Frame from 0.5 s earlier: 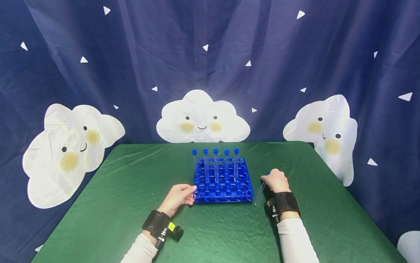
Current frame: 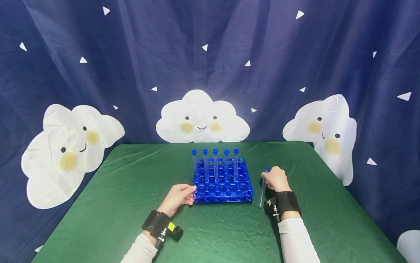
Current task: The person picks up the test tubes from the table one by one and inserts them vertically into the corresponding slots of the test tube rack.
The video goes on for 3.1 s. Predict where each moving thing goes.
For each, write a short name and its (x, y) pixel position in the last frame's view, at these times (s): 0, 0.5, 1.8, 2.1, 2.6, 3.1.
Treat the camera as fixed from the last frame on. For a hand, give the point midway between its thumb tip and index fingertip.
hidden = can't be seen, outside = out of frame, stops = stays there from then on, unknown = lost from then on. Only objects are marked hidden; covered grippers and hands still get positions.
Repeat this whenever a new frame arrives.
clear test tube with blue cap: (263, 188) (264, 180) (255, 158) (253, 159) (248, 163) (247, 165)
right hand: (267, 178) (268, 167) (258, 149) (255, 150) (250, 155) (249, 157)

